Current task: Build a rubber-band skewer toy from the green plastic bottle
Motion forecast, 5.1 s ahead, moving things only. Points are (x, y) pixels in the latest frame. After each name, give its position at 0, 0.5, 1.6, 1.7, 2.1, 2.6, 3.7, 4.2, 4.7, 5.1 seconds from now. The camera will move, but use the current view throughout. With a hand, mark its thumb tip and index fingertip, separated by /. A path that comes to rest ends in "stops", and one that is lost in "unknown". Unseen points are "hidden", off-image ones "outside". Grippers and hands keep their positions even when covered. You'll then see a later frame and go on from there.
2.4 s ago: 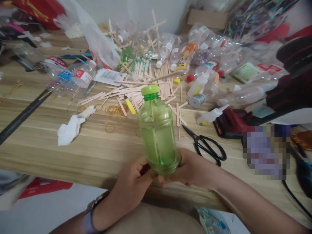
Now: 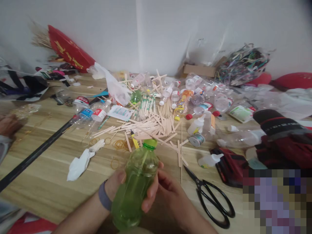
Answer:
green plastic bottle toy with wooden propeller: (135, 185) (124, 189) (121, 182) (126, 179) (127, 158) (128, 171) (142, 178) (144, 180) (135, 178) (138, 175)
yellow-green pull ring on a string: hidden hidden (197, 172) (199, 171) (189, 170) hidden hidden hidden hidden hidden
left hand: (125, 179)/(160, 167) (114, 173)/(154, 172) (102, 178)/(140, 160) (113, 177)/(142, 159) (124, 147)/(140, 147) (120, 163)/(144, 167) (131, 185)/(152, 169) (132, 188)/(147, 161) (126, 179)/(148, 167) (125, 171)/(148, 170)
right hand: (149, 179)/(141, 179) (138, 189)/(135, 191) (204, 168)/(205, 168) (207, 167)/(210, 169) (191, 167)/(194, 165) (184, 176)/(181, 177) (149, 199)/(151, 204) (147, 203)/(149, 196) unknown

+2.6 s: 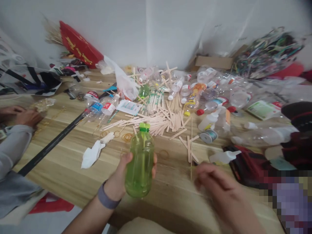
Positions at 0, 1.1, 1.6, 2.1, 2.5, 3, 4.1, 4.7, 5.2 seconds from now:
green plastic bottle toy with wooden propeller: (140, 162) (153, 171) (155, 172) (148, 169) (149, 167) (150, 171) (120, 153) (145, 168) (131, 157)
yellow-green pull ring on a string: hidden hidden hidden hidden hidden (161, 152) (246, 170) (166, 156) (218, 160)
left hand: (132, 154)/(155, 160) (145, 175)/(164, 162) (145, 178)/(159, 154) (139, 169)/(160, 160) (137, 161)/(160, 163) (139, 160)/(164, 172) (111, 146)/(133, 144) (140, 166)/(161, 169) (137, 172)/(139, 149)
right hand: (198, 171)/(194, 172) (159, 191)/(161, 196) (158, 195)/(160, 188) unknown

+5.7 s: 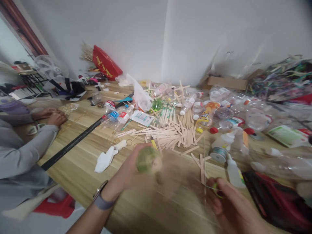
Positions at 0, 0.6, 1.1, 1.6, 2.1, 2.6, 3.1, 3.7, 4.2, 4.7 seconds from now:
green plastic bottle toy with wooden propeller: (148, 161) (153, 176) (140, 158) (150, 163) (136, 149) (145, 152) (156, 167) (149, 157) (157, 167) (156, 166)
yellow-green pull ring on a string: (217, 190) (199, 176) (189, 173) (179, 169) (233, 182) (196, 172) (201, 174) (208, 176) (229, 183) (251, 190)
left hand: (152, 171)/(151, 146) (153, 183)/(158, 159) (139, 162)/(140, 143) (151, 167)/(152, 147) (141, 155)/(137, 137) (146, 159)/(147, 139) (158, 176)/(161, 155) (148, 164)/(152, 144) (156, 175)/(162, 153) unknown
right hand: (213, 179)/(212, 182) (201, 170)/(198, 175) unknown

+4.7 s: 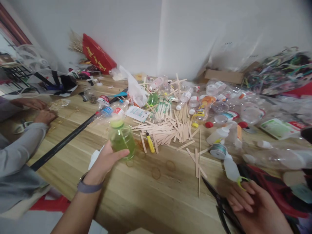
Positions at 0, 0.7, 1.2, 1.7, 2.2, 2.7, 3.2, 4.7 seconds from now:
green plastic bottle toy with wooden propeller: (151, 163) (148, 160) (145, 163) (146, 152) (149, 158) (133, 143) (143, 149) (155, 168)
yellow-green pull ring on a string: (244, 183) (209, 174) (186, 167) (203, 164) (213, 166) (224, 167) hidden hidden
right hand: (238, 176)/(245, 193) (172, 155)/(171, 170) (191, 162)/(194, 179) (205, 157)/(205, 167) (175, 150)/(176, 162) (222, 160)/(226, 172) (191, 150)/(188, 161) (178, 158)/(176, 171)

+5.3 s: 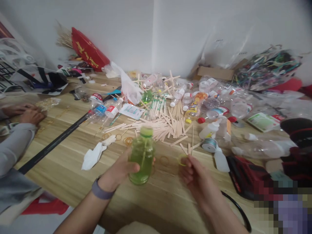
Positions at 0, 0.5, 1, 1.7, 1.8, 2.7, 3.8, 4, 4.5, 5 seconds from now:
green plastic bottle toy with wooden propeller: (142, 157) (139, 153) (146, 161) (137, 150) (139, 152) (143, 156) (150, 161) (134, 143) (147, 157) (149, 163)
yellow-green pull ring on a string: (184, 161) (198, 159) (164, 159) (197, 158) (188, 161) (192, 159) (176, 163) (207, 161) (179, 158) (165, 160)
left hand: (140, 167)/(150, 150) (140, 165)/(149, 149) (145, 172)/(155, 158) (134, 154)/(147, 149) (137, 157)/(150, 151) (137, 154)/(153, 157) (146, 157)/(160, 159) (129, 142)/(144, 139) (142, 153)/(158, 155) (145, 160)/(162, 166)
right hand: (188, 154)/(189, 168) (201, 153)/(200, 164) (168, 152)/(165, 163) (202, 154)/(201, 163) (192, 154)/(190, 164) (200, 157)/(197, 164) (184, 159)/(178, 166) (211, 154)/(211, 168) (186, 156)/(182, 157) (171, 164)/(169, 170)

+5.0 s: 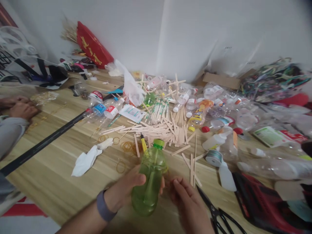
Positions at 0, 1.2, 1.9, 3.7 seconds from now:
green plastic bottle toy with wooden propeller: (149, 179) (154, 165) (158, 152) (143, 91)
left hand: (146, 177)/(163, 182) (161, 190)/(160, 149) (158, 160)/(158, 137) (159, 164)/(161, 161)
right hand: (173, 179)/(169, 185) (196, 191)/(188, 188) (182, 159)/(180, 145) (141, 102)/(141, 97)

